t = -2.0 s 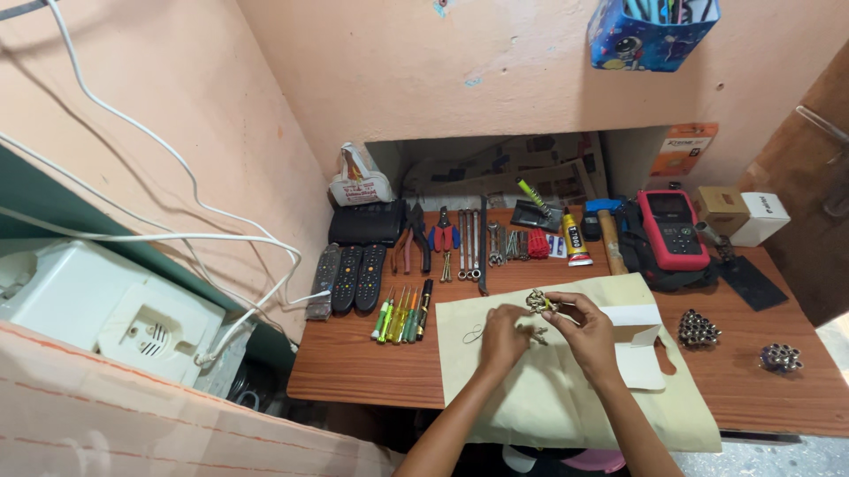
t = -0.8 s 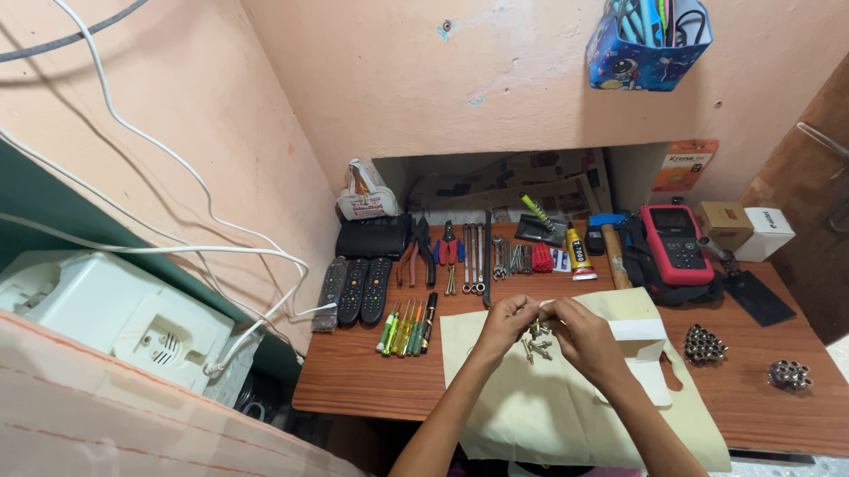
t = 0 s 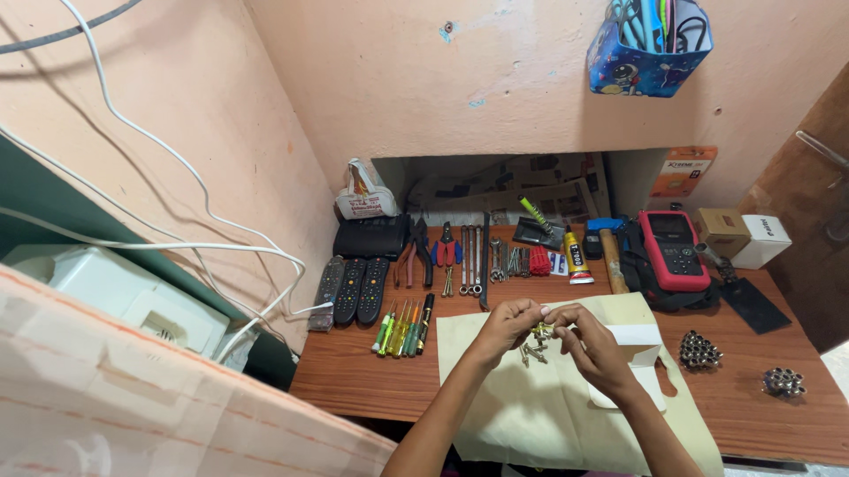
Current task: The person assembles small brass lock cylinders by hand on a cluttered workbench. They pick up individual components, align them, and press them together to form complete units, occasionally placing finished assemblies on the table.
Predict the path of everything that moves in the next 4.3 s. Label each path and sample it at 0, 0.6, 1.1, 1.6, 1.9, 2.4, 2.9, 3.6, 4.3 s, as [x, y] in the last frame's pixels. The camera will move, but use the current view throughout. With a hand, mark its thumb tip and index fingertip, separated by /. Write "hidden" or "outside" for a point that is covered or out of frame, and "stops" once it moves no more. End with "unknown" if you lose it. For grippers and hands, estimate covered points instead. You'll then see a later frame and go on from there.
bundle of metal cylinders with yellow rubber band: [541, 330] [532, 334] [535, 332] [518, 311] [507, 315] [531, 322] [532, 316] [520, 305] [524, 316]
left hand: [543, 308]/[540, 324] [531, 308]/[533, 325] [542, 305]/[541, 322] [521, 286]/[523, 300] [507, 287]/[508, 309] [533, 297]/[533, 312] [527, 289]/[527, 307] [512, 280]/[517, 299] [525, 297]/[516, 304]
right hand: [559, 330]/[557, 325] [551, 335]/[546, 326] [549, 339]/[549, 328] [623, 302]/[610, 304] [594, 304]/[585, 297] [541, 323]/[540, 312] [568, 316]/[567, 317] [541, 333]/[544, 324] [525, 351]/[538, 301]

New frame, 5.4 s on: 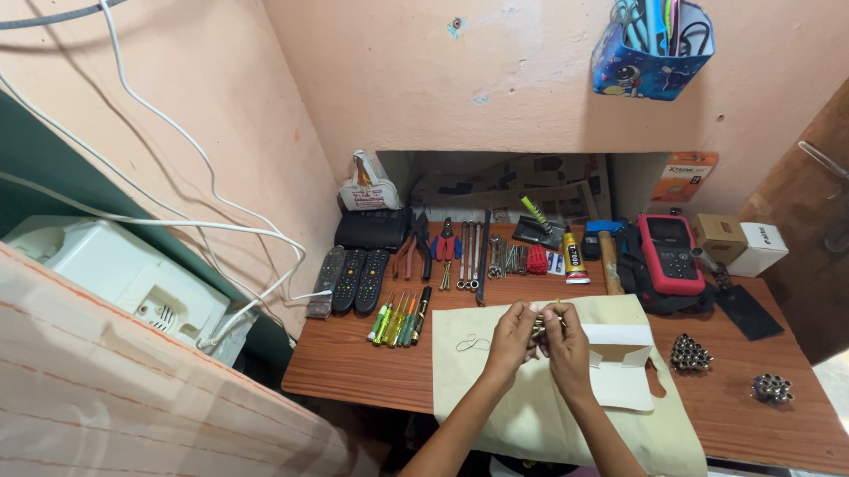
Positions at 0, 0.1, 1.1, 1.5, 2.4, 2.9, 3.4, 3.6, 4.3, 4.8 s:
bundle of metal cylinders with yellow rubber band: [540, 325] [544, 327] [538, 324] [519, 308] [520, 302] [517, 301] [519, 303] [523, 306] [535, 321] [521, 309]
left hand: [533, 305]/[537, 320] [538, 310]/[542, 319] [537, 334]/[532, 312] [510, 313]/[505, 298] [508, 315]/[502, 300] [510, 316]/[501, 309] [507, 315]/[500, 306] [507, 318]/[498, 309] [503, 334]/[497, 326] [508, 320]/[502, 313]
right hand: [548, 313]/[543, 317] [554, 311]/[548, 318] [546, 301]/[541, 312] [530, 295]/[517, 293] [516, 305]/[523, 278] [513, 307]/[519, 284] [516, 308]/[520, 291] [520, 308]/[522, 295] [525, 320]/[527, 313] [519, 311]/[525, 293]

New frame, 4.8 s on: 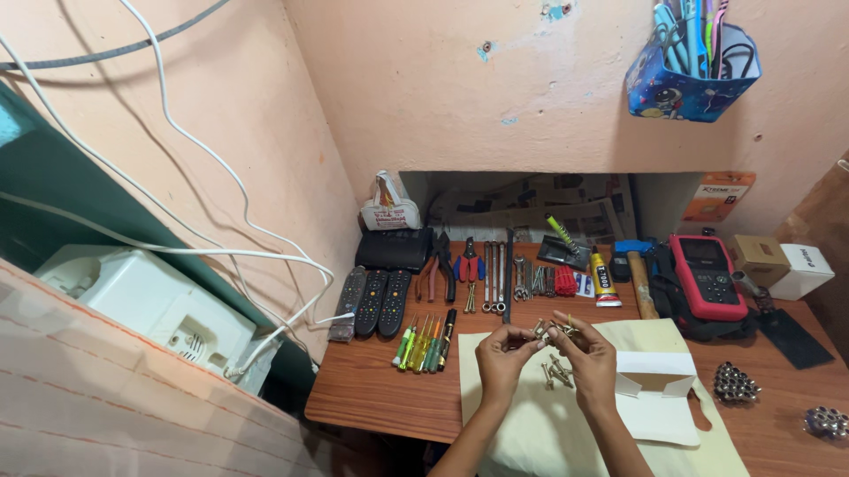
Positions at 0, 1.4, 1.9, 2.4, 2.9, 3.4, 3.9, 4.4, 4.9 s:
left hand: [540, 342]/[533, 335] [539, 329]/[532, 321] [540, 328]/[532, 323] [541, 327]/[533, 322] [536, 325]/[528, 317] [540, 326]/[532, 318] [548, 327]/[541, 319] [553, 329]/[554, 321] [545, 322]/[548, 318]

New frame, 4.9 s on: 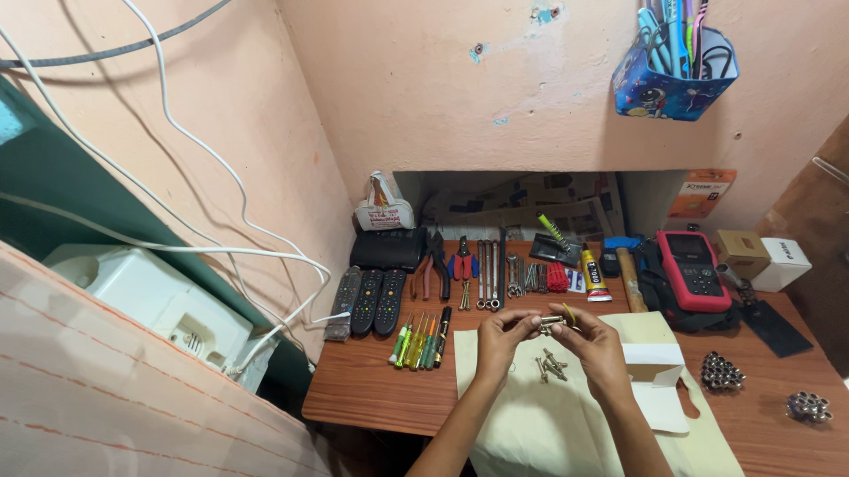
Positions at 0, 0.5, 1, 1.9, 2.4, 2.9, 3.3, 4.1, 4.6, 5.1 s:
bundle of metal cylinders with yellow rubber band: [554, 322] [561, 327] [575, 336] [575, 326] [574, 326] [579, 332] [578, 338] [572, 330] [568, 329] [572, 323]
small metal cylinder: [541, 370] [541, 370] [539, 369] [552, 327] [554, 327] hidden hidden hidden hidden hidden
left hand: [536, 317]/[538, 313] [543, 318]/[547, 316] [550, 347]/[553, 341] [564, 329]/[563, 320] [559, 329]/[555, 319] [540, 341]/[540, 335] [542, 371]/[542, 362] [552, 316]/[557, 306] [553, 313]/[560, 304] [559, 322]/[556, 313]
right hand: [556, 328]/[554, 307] [563, 331]/[561, 316] [580, 342]/[578, 329] [574, 333]/[573, 320] [568, 332]/[566, 320] [582, 335]/[581, 326] [582, 341]/[582, 331] [573, 335]/[573, 326] [569, 335]/[567, 325] [575, 328]/[574, 317]

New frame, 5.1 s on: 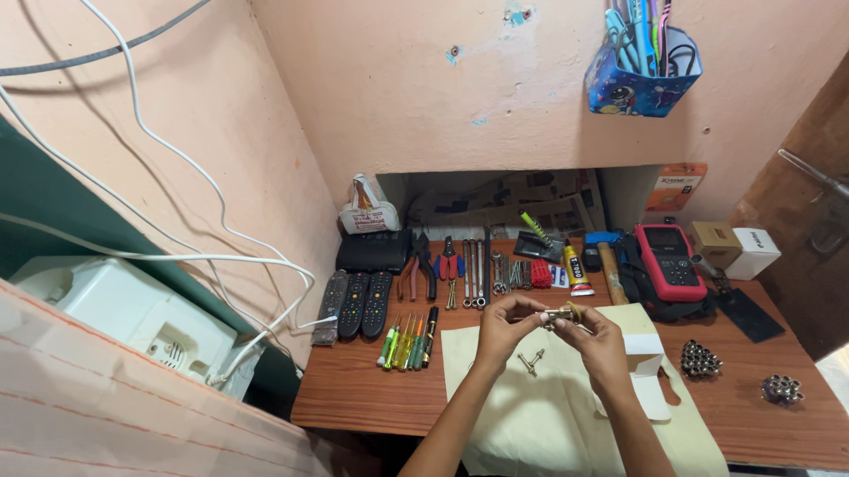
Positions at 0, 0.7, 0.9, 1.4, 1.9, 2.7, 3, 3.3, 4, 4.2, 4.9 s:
bundle of metal cylinders with yellow rubber band: [557, 318] [552, 316] [544, 316] [516, 315] [508, 318] [547, 319] [535, 316] [515, 319] [522, 314] [535, 311] [576, 307]
small metal cylinder: [527, 364] [527, 364] [527, 364] [527, 364] [527, 364] [532, 366] [520, 329] [500, 325] [505, 325] [521, 323] hidden
left hand: [545, 317]/[541, 309] [536, 315]/[542, 308] [531, 317]/[538, 309] [505, 318]/[509, 309] [501, 327]/[500, 314] [527, 367]/[529, 363] [517, 334]/[514, 331] [504, 319]/[499, 312] [515, 324]/[512, 311] [531, 323]/[528, 308] [575, 316]/[573, 310]
right hand: [560, 322]/[558, 312] [553, 319]/[551, 302] [547, 321]/[545, 307] [519, 319]/[515, 309] [509, 319]/[502, 314] [549, 320]/[545, 315] [538, 317]/[533, 311] [517, 319]/[510, 309] [519, 319]/[510, 307] [535, 313]/[526, 303] [572, 312]/[561, 301]

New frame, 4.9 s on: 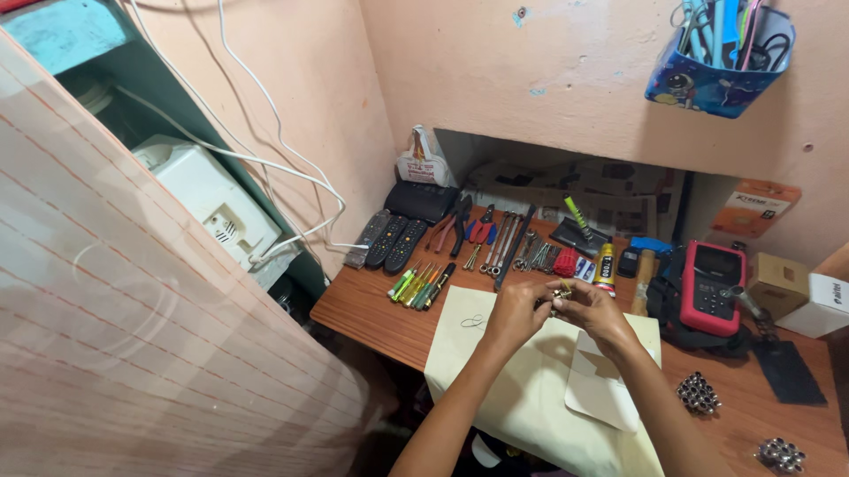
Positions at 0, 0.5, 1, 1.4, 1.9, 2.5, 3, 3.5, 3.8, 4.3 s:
bundle of metal cylinders with yellow rubber band: [558, 295] [547, 301] [547, 300] [545, 300] [532, 295] [545, 290] [545, 283] [531, 270] stops
small metal cylinder: [522, 332] [522, 332] [522, 332] [522, 332] [523, 332] [524, 331] [517, 289] [516, 272] hidden hidden
left hand: [549, 301]/[550, 295] [525, 308]/[525, 295] [532, 302]/[534, 292] [527, 304]/[534, 294] [516, 302]/[521, 294] [526, 336]/[522, 326] [515, 292]/[514, 288] [522, 274]/[518, 266] [522, 271]/[518, 262] [523, 269]/[522, 256]
right hand: [557, 300]/[552, 288] [554, 300]/[551, 293] [554, 300]/[548, 283] [548, 300]/[543, 277] [533, 295]/[528, 276] [549, 289]/[545, 279] [547, 283]/[545, 271] [537, 276]/[534, 261] [535, 275]/[532, 259] [539, 260]/[529, 257]

